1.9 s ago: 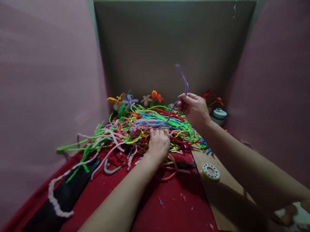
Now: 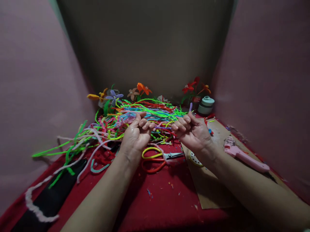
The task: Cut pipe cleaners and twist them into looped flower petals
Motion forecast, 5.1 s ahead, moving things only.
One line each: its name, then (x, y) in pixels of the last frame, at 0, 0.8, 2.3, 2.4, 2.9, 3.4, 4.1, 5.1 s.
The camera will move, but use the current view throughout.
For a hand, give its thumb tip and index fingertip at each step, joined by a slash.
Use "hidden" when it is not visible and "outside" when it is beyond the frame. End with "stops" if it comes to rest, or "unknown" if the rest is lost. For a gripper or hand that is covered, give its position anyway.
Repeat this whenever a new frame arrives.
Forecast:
purple pipe cleaner: (162, 128) (157, 127) (156, 125) (155, 126) (155, 127) (160, 125) (163, 121) (168, 131)
left hand: (140, 114)/(145, 114) (124, 110)/(128, 110) (118, 111)/(122, 110) (118, 110)/(122, 110) (118, 106)/(134, 100) (165, 125)/(171, 123) (159, 118)/(165, 119) (167, 127)/(165, 128)
right hand: (189, 110)/(192, 123) (192, 110)/(197, 127) (193, 110)/(196, 119) (193, 110)/(196, 119) (194, 114)/(192, 113) (192, 116)/(192, 113) (175, 123)/(174, 122) (172, 128)/(167, 123)

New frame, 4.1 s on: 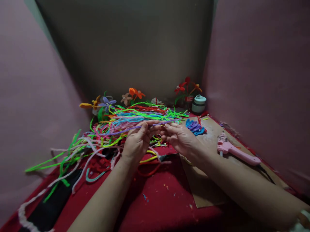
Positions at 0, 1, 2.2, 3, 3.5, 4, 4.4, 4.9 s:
purple pipe cleaner: (153, 125) (158, 134) (151, 129) (154, 132) (153, 133) stops
left hand: (148, 122)/(154, 123) (157, 130)/(156, 131) (156, 128)/(158, 130) (156, 129)/(155, 134) (157, 130)/(152, 139) (156, 129)/(151, 136) (156, 129)/(149, 136) (157, 131)/(152, 137)
right hand: (165, 126)/(164, 124) (162, 131)/(158, 126) (160, 136)/(158, 138) (159, 135)/(159, 138) (156, 140)/(158, 149) (157, 141)/(161, 152) (156, 141)/(158, 144) (157, 140)/(159, 143)

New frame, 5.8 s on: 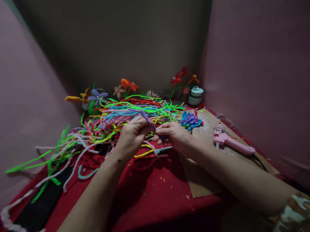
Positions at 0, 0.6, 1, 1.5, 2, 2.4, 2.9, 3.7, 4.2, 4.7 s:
purple pipe cleaner: (152, 126) (149, 129) (155, 127) (155, 126) (151, 127) (152, 128) (154, 134) (153, 133) (153, 132) (153, 135)
left hand: (154, 129)/(155, 130) (152, 136)/(150, 141) (153, 128)/(150, 131) (154, 129)/(151, 134) (151, 126)/(147, 131) (152, 130)/(150, 136) (154, 133)/(149, 140) (154, 129)/(150, 134) (152, 128)/(150, 131) (154, 128)/(150, 136)
right hand: (155, 132)/(157, 135) (155, 137)/(156, 142) (159, 129)/(157, 132) (155, 132)/(157, 137) (153, 131)/(155, 135) (156, 132)/(156, 137) (155, 129)/(154, 133) (154, 133)/(154, 137) (151, 137)/(154, 141) (150, 139)/(151, 144)

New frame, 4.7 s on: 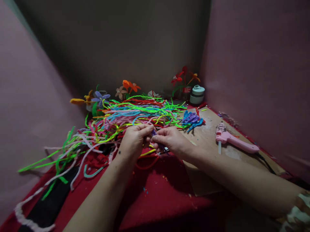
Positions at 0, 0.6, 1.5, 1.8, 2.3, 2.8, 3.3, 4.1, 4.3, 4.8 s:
purple pipe cleaner: (155, 135) (153, 137) (162, 126) (166, 127) (165, 128) (163, 128) (161, 124) stops
left hand: (156, 127)/(152, 135) (155, 129)/(149, 137) (166, 137)/(160, 142) (165, 139)/(163, 143) (166, 142)/(164, 143) (162, 131)/(162, 134) (160, 128)/(157, 134) (157, 130)/(158, 133) (157, 131)/(156, 135) (157, 132)/(157, 135)
right hand: (152, 139)/(153, 143) (150, 141)/(154, 148) (160, 125)/(161, 125) (162, 123)/(165, 124) (163, 119)/(160, 119) (163, 120)/(163, 120) (158, 127)/(157, 129) (157, 131)/(162, 136) (158, 131)/(159, 134) (160, 133)/(158, 134)

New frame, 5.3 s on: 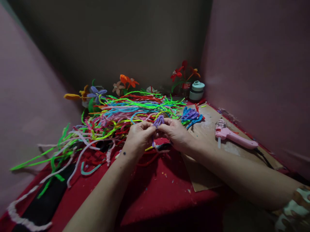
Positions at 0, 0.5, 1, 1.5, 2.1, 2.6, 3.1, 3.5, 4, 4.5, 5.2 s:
purple pipe cleaner: (158, 123) (158, 124) (159, 127) (165, 124) (165, 124) (162, 124) stops
left hand: (159, 128)/(156, 131) (159, 128)/(154, 133) (160, 128)/(156, 133) (160, 129)/(163, 123) (162, 132)/(167, 131) (158, 131)/(161, 131) (156, 134)/(158, 137) (162, 131)/(158, 125) (162, 130)/(155, 131) (163, 131)/(156, 133) (159, 136)/(160, 132)
right hand: (157, 129)/(154, 127) (158, 120)/(164, 129) (158, 123)/(160, 127) (164, 117)/(166, 117) (163, 120)/(165, 120) (159, 122)/(164, 128) (158, 127)/(161, 133) (157, 127)/(160, 133) (157, 125)/(161, 130) (157, 125)/(161, 127) (160, 119)/(161, 120)

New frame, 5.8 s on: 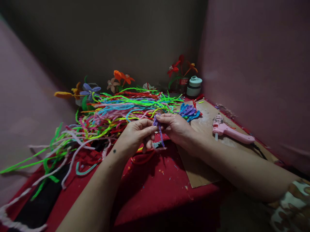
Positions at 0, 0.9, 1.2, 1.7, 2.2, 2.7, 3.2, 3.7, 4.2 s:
purple pipe cleaner: (156, 122) (147, 115) (148, 115) (152, 116) (153, 116) (150, 115) (152, 116) (151, 115) (154, 121)
left hand: (159, 128)/(155, 131) (147, 121)/(145, 123) (148, 122)/(147, 124) (153, 125)/(152, 125) (155, 125)/(153, 123) (153, 123)/(151, 121) (156, 125)/(155, 122) (154, 123)/(153, 120) (155, 125)/(152, 126)
right hand: (156, 117)/(159, 121) (149, 129)/(151, 135) (152, 123)/(154, 123) (153, 119)/(158, 120) (153, 122)/(154, 123) (153, 118)/(154, 126) (152, 119)/(158, 129) (151, 119)/(158, 127) (154, 116)/(156, 121)

